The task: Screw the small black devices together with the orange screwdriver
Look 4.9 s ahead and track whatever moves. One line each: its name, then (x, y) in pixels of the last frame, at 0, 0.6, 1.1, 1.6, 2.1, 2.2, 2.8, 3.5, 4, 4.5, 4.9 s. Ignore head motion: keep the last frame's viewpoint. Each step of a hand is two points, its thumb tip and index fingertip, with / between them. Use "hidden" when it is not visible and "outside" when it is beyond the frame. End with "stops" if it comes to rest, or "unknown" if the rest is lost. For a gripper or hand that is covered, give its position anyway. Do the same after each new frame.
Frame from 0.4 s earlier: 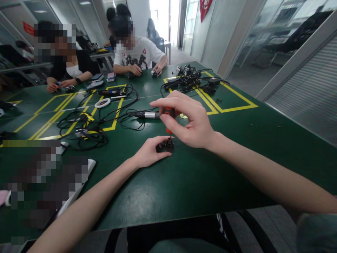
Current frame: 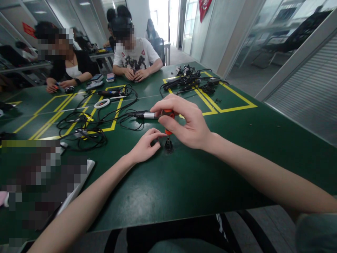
left hand: (160, 144)/(168, 138) (166, 144)/(170, 147) (166, 144)/(167, 146) (171, 137)/(172, 138) (175, 138)/(174, 139) (174, 138)/(173, 139) (171, 140)/(169, 139) (171, 139)/(171, 139) (168, 142)/(170, 140) (173, 156)/(173, 143) (173, 156)/(174, 144)
right hand: (160, 118)/(151, 115) (166, 112)/(153, 114) (166, 115)/(154, 118) (160, 119)/(154, 121) (165, 119)/(157, 116) (164, 120)/(161, 110) (163, 118)/(156, 116) (161, 118)/(156, 115) (162, 117)/(156, 113) stops

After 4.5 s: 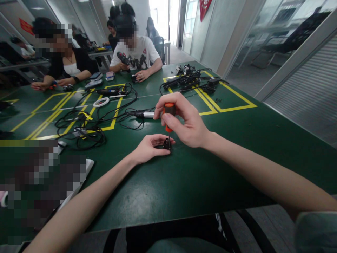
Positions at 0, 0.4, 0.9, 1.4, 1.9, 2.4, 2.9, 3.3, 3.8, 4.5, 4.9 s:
right hand: (161, 117)/(156, 111) (161, 117)/(156, 111) (161, 118)/(155, 112) (158, 114)/(150, 105) (160, 115)/(151, 107) stops

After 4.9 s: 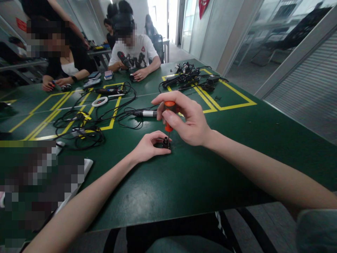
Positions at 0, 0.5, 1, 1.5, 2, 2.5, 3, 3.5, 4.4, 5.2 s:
right hand: (161, 114)/(150, 106) (161, 114)/(151, 107) (164, 112)/(153, 105) (160, 111)/(157, 112) (167, 107)/(152, 108) (161, 111)/(152, 108) (169, 108)/(154, 106) (170, 102)/(155, 106) (168, 106)/(155, 104) (161, 109)/(152, 105)

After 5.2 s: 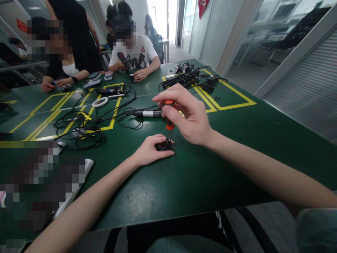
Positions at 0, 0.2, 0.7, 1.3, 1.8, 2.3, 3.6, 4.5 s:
left hand: (174, 154)/(174, 145) (174, 154)/(175, 145) (174, 154)/(175, 146) (165, 148)/(175, 147) (164, 145)/(174, 146) (169, 155)/(168, 142) (172, 154)/(169, 145) (172, 153)/(170, 145)
right hand: (162, 109)/(152, 105) (168, 106)/(154, 100) (168, 103)/(155, 104) (168, 103)/(151, 101) (161, 110)/(150, 108) (160, 112)/(151, 109) (164, 107)/(159, 106) (170, 99)/(161, 110)

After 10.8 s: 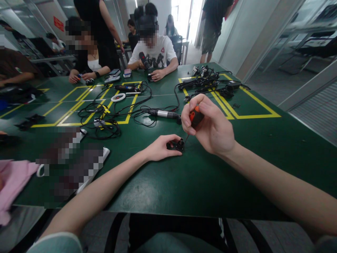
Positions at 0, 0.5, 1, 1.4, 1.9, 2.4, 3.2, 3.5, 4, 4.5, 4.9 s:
right hand: (195, 101)/(194, 113) (197, 98)/(194, 114) (198, 96)/(193, 116) (195, 100)/(195, 112) (197, 100)/(194, 113) (196, 102)/(194, 112) (200, 94)/(193, 111) (206, 86)/(191, 114) (197, 98)/(196, 110) (199, 97)/(194, 110) (206, 88)/(189, 115)

